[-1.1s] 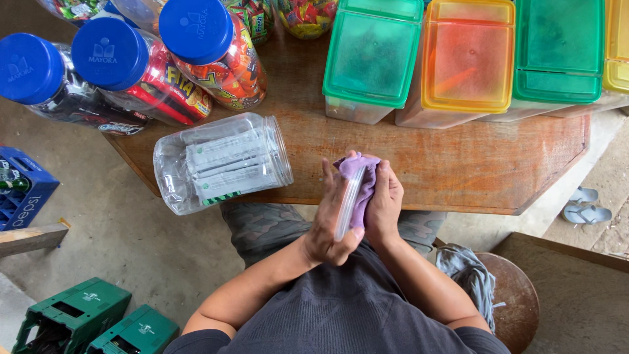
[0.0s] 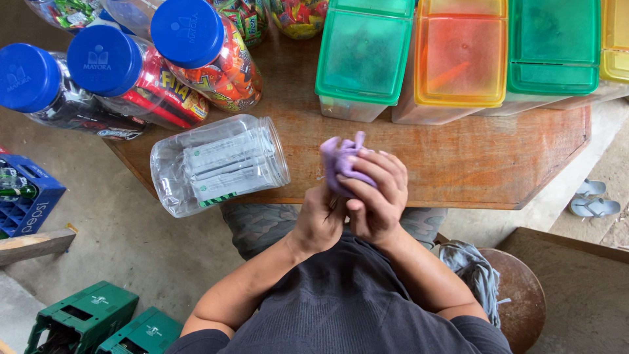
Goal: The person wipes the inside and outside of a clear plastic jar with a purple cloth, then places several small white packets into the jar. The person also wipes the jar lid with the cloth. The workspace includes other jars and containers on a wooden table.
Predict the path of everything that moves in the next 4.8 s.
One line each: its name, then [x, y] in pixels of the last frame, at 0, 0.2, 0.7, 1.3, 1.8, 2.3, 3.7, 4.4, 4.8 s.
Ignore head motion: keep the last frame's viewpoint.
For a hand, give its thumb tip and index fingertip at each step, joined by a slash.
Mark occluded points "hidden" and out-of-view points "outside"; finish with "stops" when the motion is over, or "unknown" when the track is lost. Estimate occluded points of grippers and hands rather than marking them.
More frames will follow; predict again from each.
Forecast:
purple cloth: [344, 162] [346, 161] [369, 169] [337, 156] [344, 140] [347, 164] [347, 148] [345, 158] [364, 166]
translucent round jar lid: [339, 192] [339, 191] [344, 186] [319, 181] [329, 181] [339, 185] [319, 159] [340, 190] [340, 176]
left hand: [353, 193]/[357, 184] [349, 197]/[350, 191] [344, 204]/[346, 173] [317, 187]/[342, 178] [330, 188]/[349, 175] [335, 214]/[344, 175] [318, 182]/[337, 152] [345, 201]/[359, 187] [343, 199]/[342, 158]
right hand: [353, 199]/[350, 173] [369, 176]/[361, 151] [385, 148]/[369, 151] [341, 177]/[346, 145] [345, 160]/[344, 137] [381, 141]/[355, 149] [336, 186]/[346, 153] [373, 158]/[354, 153] [377, 153]/[364, 147]

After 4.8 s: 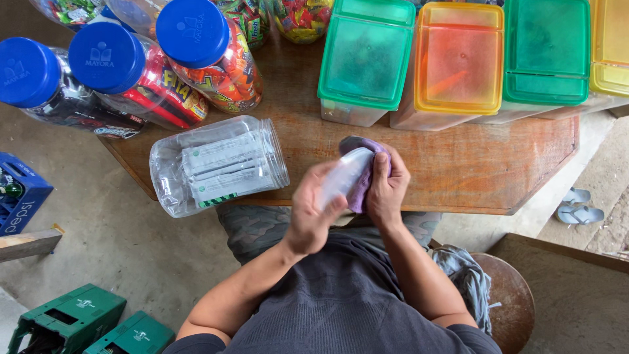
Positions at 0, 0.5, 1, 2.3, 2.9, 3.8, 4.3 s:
purple cloth: [366, 169] [338, 175] [357, 153] [383, 150] [375, 150] [351, 157] [348, 168]
translucent round jar lid: [345, 178] [335, 198] [344, 185] [357, 187] [349, 196] [347, 179] [325, 182]
left hand: [348, 200]/[347, 161] [356, 200]/[363, 191] [348, 194]/[355, 178] [350, 216]/[361, 179] [345, 217]/[363, 178] [345, 215]/[355, 173] [322, 206]/[340, 169]
right hand: [380, 156]/[367, 150] [357, 186]/[351, 169] [385, 155]/[370, 140] [394, 153]/[397, 126] [380, 175]/[386, 143] [368, 159]/[365, 134] [344, 192]/[349, 163]

